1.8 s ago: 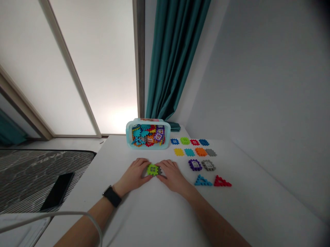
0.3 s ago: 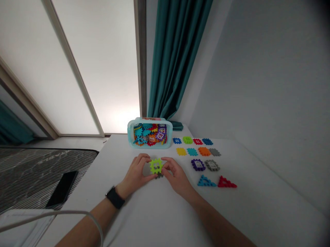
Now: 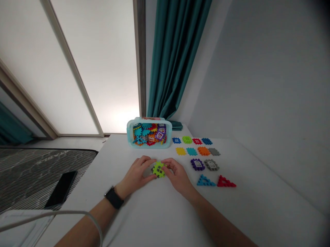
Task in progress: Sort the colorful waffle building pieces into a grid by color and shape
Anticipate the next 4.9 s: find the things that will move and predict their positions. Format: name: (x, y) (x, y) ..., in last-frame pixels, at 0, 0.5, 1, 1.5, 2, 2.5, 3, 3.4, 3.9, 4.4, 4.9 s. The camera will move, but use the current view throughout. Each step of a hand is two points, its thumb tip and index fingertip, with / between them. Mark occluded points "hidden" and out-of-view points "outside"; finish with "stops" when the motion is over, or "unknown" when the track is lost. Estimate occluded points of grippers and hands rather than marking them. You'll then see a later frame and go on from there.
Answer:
left hand: (156, 176)/(157, 162) (155, 175)/(155, 160) (152, 171)/(152, 159) (153, 172)/(153, 161) (153, 175)/(154, 162) (155, 170)/(155, 166) (153, 164)/(151, 170) (153, 164)/(151, 169) (154, 169)/(154, 167) (153, 173)/(154, 164) (155, 174)/(155, 168)
right hand: (162, 167)/(162, 164) (163, 164)/(166, 165) (165, 170)/(161, 163) (164, 172)/(159, 166) (163, 174)/(159, 167) (165, 170)/(160, 167) (161, 167)/(163, 176) (161, 168)/(162, 174) (165, 171)/(161, 170) (164, 173)/(159, 165) (165, 173)/(160, 166)

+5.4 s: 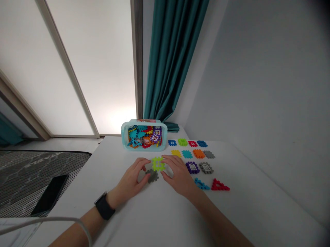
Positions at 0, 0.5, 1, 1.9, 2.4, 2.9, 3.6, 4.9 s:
lime green square waffle piece: (158, 164) (179, 153) (189, 144) (185, 142) stops
left hand: (148, 175)/(152, 164) (163, 172)/(166, 171) (179, 168)/(179, 169) (177, 170)/(179, 168) (177, 170)/(179, 168) (178, 170)/(179, 168) (178, 170)/(179, 168) (149, 182)/(148, 172)
right hand: (164, 172)/(160, 165) (184, 159)/(182, 153) (193, 149)/(191, 143) unknown

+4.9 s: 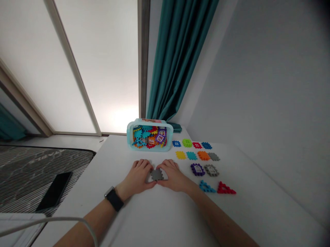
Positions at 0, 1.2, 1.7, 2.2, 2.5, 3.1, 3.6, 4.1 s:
gray square waffle piece: (157, 175) (156, 168) (156, 167) (156, 170) (159, 175) (158, 172) (154, 171) (156, 169)
left hand: (154, 183)/(153, 173) (153, 176)/(153, 163) (153, 176)/(152, 163) (154, 177)/(153, 164) (156, 183)/(157, 168) (157, 184)/(156, 168) (149, 179)/(153, 165) (151, 175)/(155, 167)
right hand: (159, 184)/(157, 172) (160, 173)/(158, 161) (161, 175)/(159, 160) (163, 171)/(158, 162) (161, 170)/(158, 164) (162, 168)/(163, 166) (163, 178)/(156, 172) (160, 179)/(157, 170)

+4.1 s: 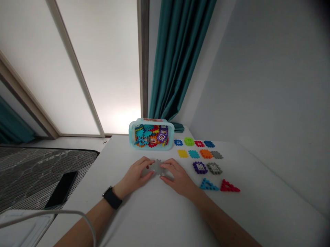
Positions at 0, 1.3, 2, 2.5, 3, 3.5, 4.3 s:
gray square waffle piece: (157, 167) (157, 169) (166, 165) (192, 158) (218, 153) stops
left hand: (152, 172)/(156, 164) (154, 180)/(155, 167) (163, 173)/(162, 162) (191, 165)/(189, 155) (209, 158)/(210, 152) (213, 157)/(214, 156) (215, 157)/(215, 155)
right hand: (162, 177)/(159, 168) (161, 178)/(158, 170) (175, 169)/(167, 166) (201, 162)/(194, 157) (225, 159)/(220, 154) (227, 157)/(222, 153) (225, 159)/(222, 156)

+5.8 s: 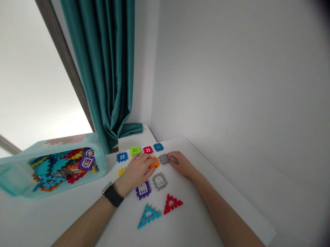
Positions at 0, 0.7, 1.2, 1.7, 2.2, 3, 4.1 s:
left hand: (154, 168)/(155, 165) (155, 170)/(156, 167) (140, 175)/(143, 169) (97, 193)/(103, 185) (36, 230)/(50, 211) (0, 235)/(18, 215) (18, 236)/(29, 206)
right hand: (172, 162)/(168, 161) (172, 161)/(167, 157) (161, 164)/(154, 158) (127, 176)/(117, 173) (87, 199)/(76, 197) (46, 179)/(44, 157) (62, 178)/(53, 167)

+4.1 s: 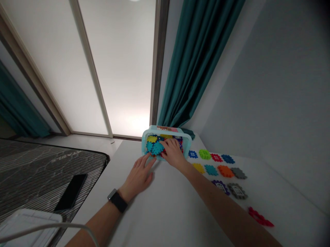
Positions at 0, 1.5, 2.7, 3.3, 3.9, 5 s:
turquoise square waffle piece: (158, 148) (158, 162) (158, 172) (160, 176) (162, 184) (167, 178)
turquoise square waffle piece: (150, 146) (153, 155) (157, 162) stops
bunch of red, yellow and orange waffle pieces: hidden (165, 172) (171, 177) (179, 190) (182, 189) (182, 189)
dark blue square waffle piece: hidden (155, 173) (157, 182) stops
left hand: (150, 173)/(158, 160) (158, 181)/(159, 162) (157, 175)/(158, 174) (160, 170)/(158, 170) (165, 180)/(165, 176) (162, 186)/(163, 172)
right hand: (163, 152)/(159, 143) (168, 173)/(161, 165) (174, 181)/(171, 176) (172, 187)/(167, 175) (170, 191)/(166, 189) (175, 187)/(171, 180)

